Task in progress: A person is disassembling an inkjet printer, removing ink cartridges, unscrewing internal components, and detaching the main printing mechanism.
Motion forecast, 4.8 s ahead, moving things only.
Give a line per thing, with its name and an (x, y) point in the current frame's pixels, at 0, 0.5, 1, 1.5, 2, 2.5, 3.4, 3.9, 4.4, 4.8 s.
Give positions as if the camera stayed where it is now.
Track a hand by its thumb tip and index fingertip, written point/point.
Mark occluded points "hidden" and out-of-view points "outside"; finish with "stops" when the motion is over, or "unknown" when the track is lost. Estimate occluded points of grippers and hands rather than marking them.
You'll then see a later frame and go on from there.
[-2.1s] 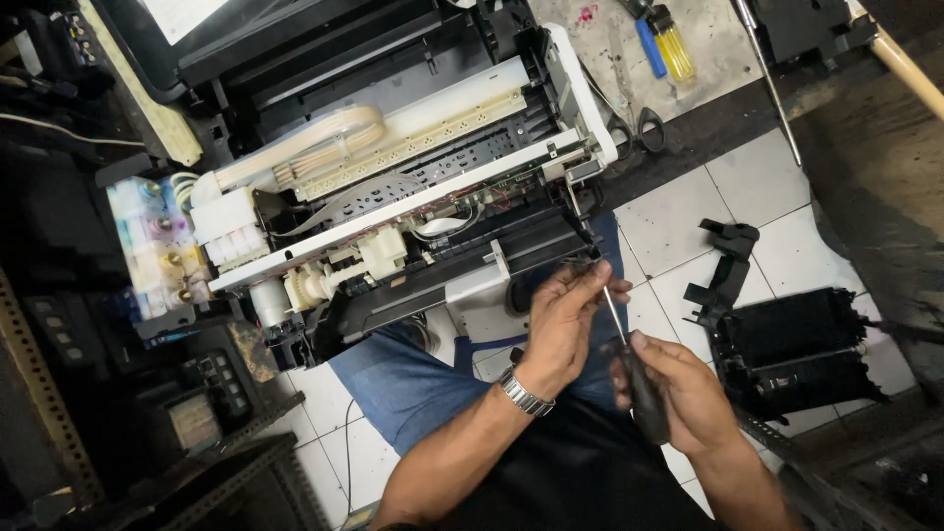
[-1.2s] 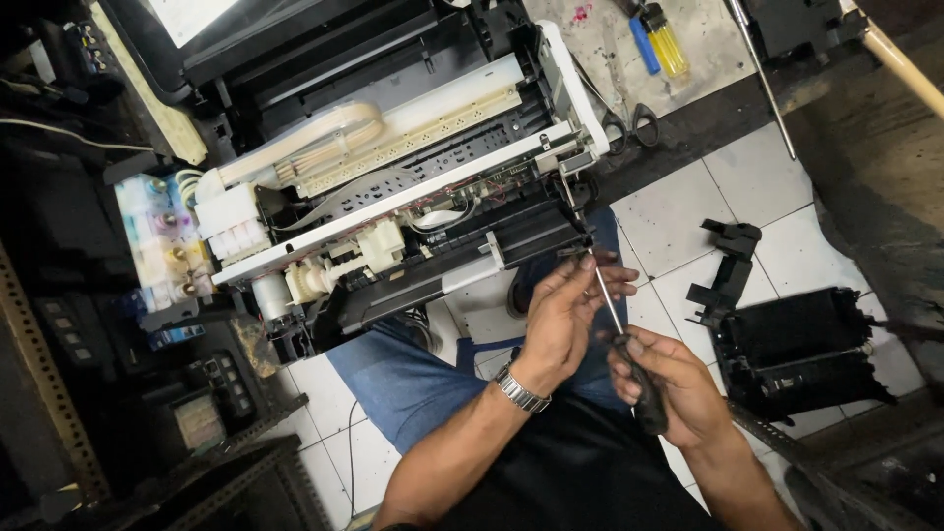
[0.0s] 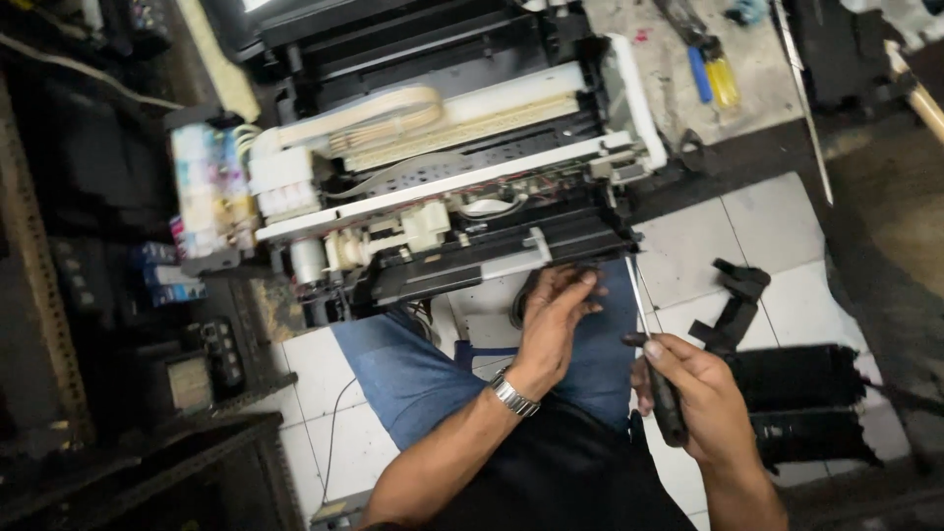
opened inkjet printer with ink tank: (435, 159) (435, 159) (435, 159) (440, 143) (442, 143) (438, 174) (446, 206) (419, 219) (410, 237) (416, 251)
long black-handled screwdriver: (649, 347) (671, 346) (735, 291) (661, 215) (638, 240) (629, 288) (648, 314) (646, 326) (618, 359) (627, 370)
left hand: (586, 284)/(587, 261) (592, 294)/(589, 273) (294, 384)/(310, 357) (217, 232)/(171, 203) (217, 229)/(179, 196) (225, 215)/(196, 178) (225, 211)/(222, 172) (212, 222)/(216, 184) (216, 229)/(220, 190) (218, 232)/(217, 189)
right hand: (656, 348)/(634, 348) (683, 344)/(659, 356) (744, 256)/(722, 273) (655, 222)/(644, 226) (644, 234)/(617, 247) (617, 298)/(616, 284) (588, 391)/(606, 334) (562, 429)/(590, 361) (513, 492)/(558, 422) (505, 501)/(550, 436)

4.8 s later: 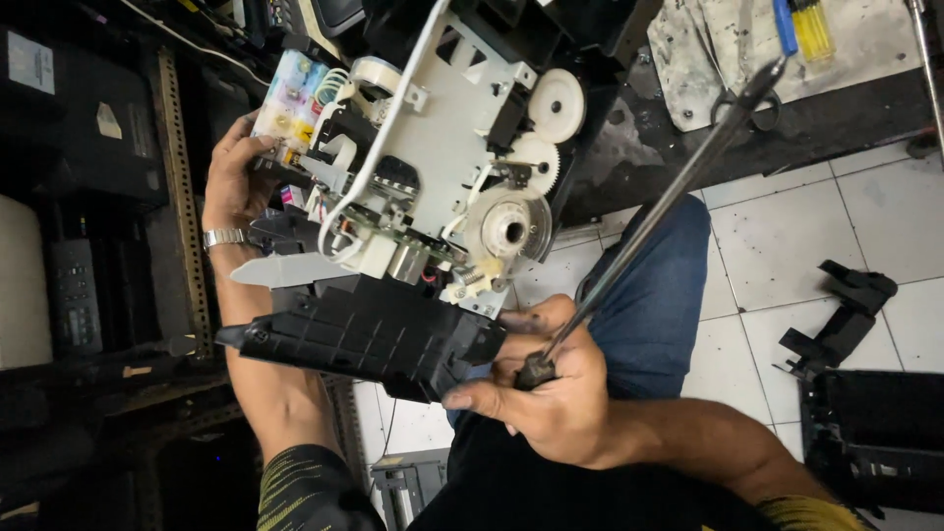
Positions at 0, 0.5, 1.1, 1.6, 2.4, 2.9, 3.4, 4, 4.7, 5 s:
opened inkjet printer with ink tank: (428, 170) (481, 174) (475, 132) (437, 138) (433, 123) (426, 115) (419, 122) (423, 119) (435, 144) (432, 124)
long black-handled screwdriver: (608, 283) (681, 294) (683, 257) (712, 220) outside (748, 29) stops
left hand: (264, 145)/(271, 110) (293, 138)/(288, 99) (281, 126)/(260, 94) (243, 150)/(221, 128) (276, 252)/(252, 238) (407, 294)/(461, 275) (450, 236)/(469, 226) (460, 248)/(482, 258) (361, 252)/(396, 249) (260, 148)/(298, 167)
right hand: (460, 396)/(515, 338) (576, 366)/(611, 325) (620, 296)/(633, 272) (684, 262)/(673, 224) (704, 2)/outside outside (327, 38)/(263, 28) (315, 49)/(253, 39) unknown

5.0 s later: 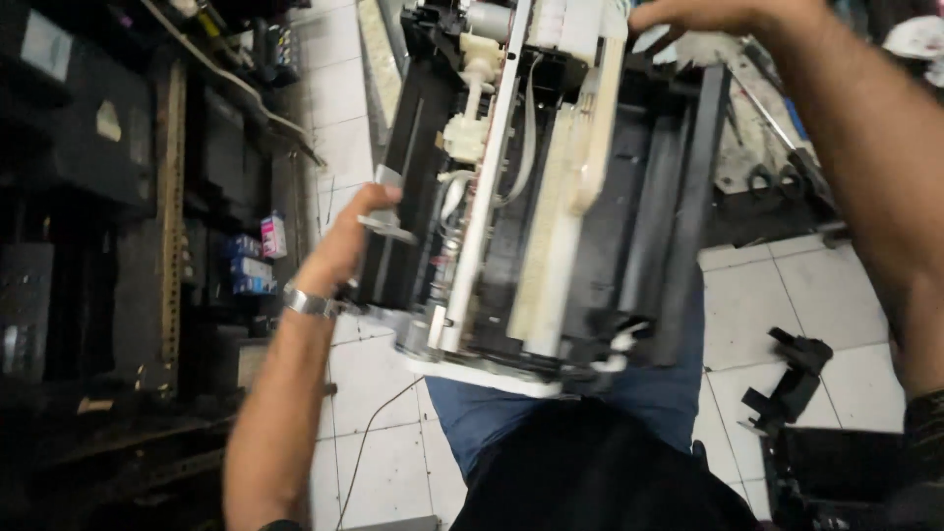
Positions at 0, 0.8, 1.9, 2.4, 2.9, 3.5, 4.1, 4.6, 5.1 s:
opened inkjet printer with ink tank: (546, 184) (562, 207) (538, 190) (553, 193) stops
left hand: (387, 188)/(401, 209) (440, 137)/(456, 146) (350, 247)/(360, 218) (364, 223)/(363, 198) (350, 211)/(343, 187) (319, 328)/(294, 320) (317, 325)/(301, 318) (681, 313)/(687, 282) (678, 235)/(687, 217)
right hand: (635, 34)/(619, 24) (724, 108)/(792, 45) (676, 169)/(680, 153) (698, 202)/(703, 175) (798, 199)/(805, 174) (902, 130)/(895, 107) (901, 114)/(927, 110) (813, 201)/(817, 207) (691, 238)/(688, 250)

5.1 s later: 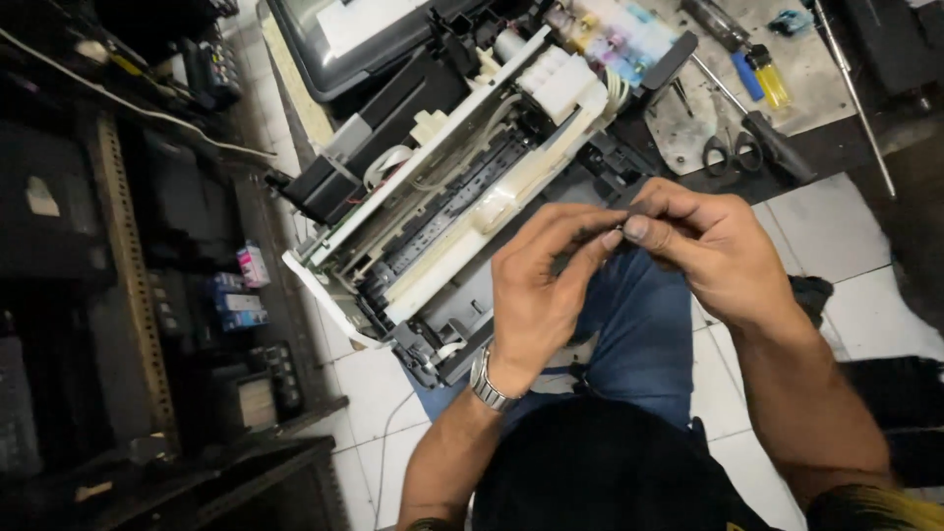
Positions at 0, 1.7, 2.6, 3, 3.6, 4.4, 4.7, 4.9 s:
long black-handled screwdriver: (742, 112) (476, 446) (391, 394) (364, 399) (319, 376) hidden hidden hidden
small metal screw: (621, 229) hidden (281, 347) (264, 323) (305, 276) hidden hidden hidden
left hand: (613, 239)/(620, 219) (269, 374)/(285, 354) (260, 349)/(275, 336) (265, 328)/(279, 323) (294, 290)/(310, 284) (306, 290)/(312, 294) stops
right hand: (634, 230)/(633, 243) (473, 453)/(461, 446) (367, 439)/(379, 436) (355, 442)/(366, 435) (295, 396)/(290, 396) (303, 376)/(285, 381) (297, 391)/(290, 400) (284, 392)/(272, 393)

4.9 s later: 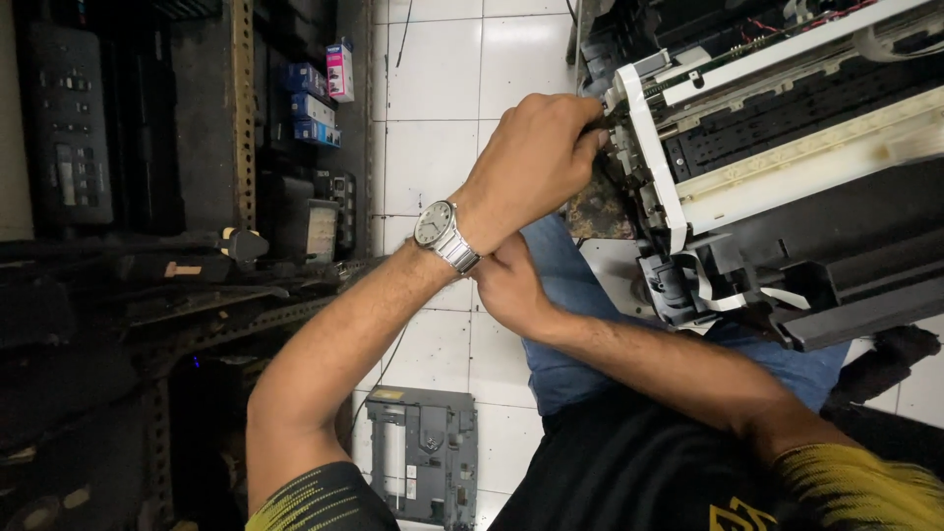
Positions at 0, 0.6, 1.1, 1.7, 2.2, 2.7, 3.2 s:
long black-handled screwdriver: hidden (381, 251) (388, 258) (390, 251) (392, 240) (411, 222) (446, 195)
left hand: (589, 137)/(581, 148) (597, 141)/(593, 144) (601, 147)/(589, 155) (586, 139)/(574, 153) (597, 138)/(583, 153) (605, 140)/(592, 156) (614, 144)/(599, 157)
right hand: (467, 252)/(455, 249) (466, 248)/(443, 241) (458, 240)/(434, 242) (456, 233)/(427, 236) (468, 236)/(440, 246) (478, 231)/(454, 239) (480, 222)/(461, 225)

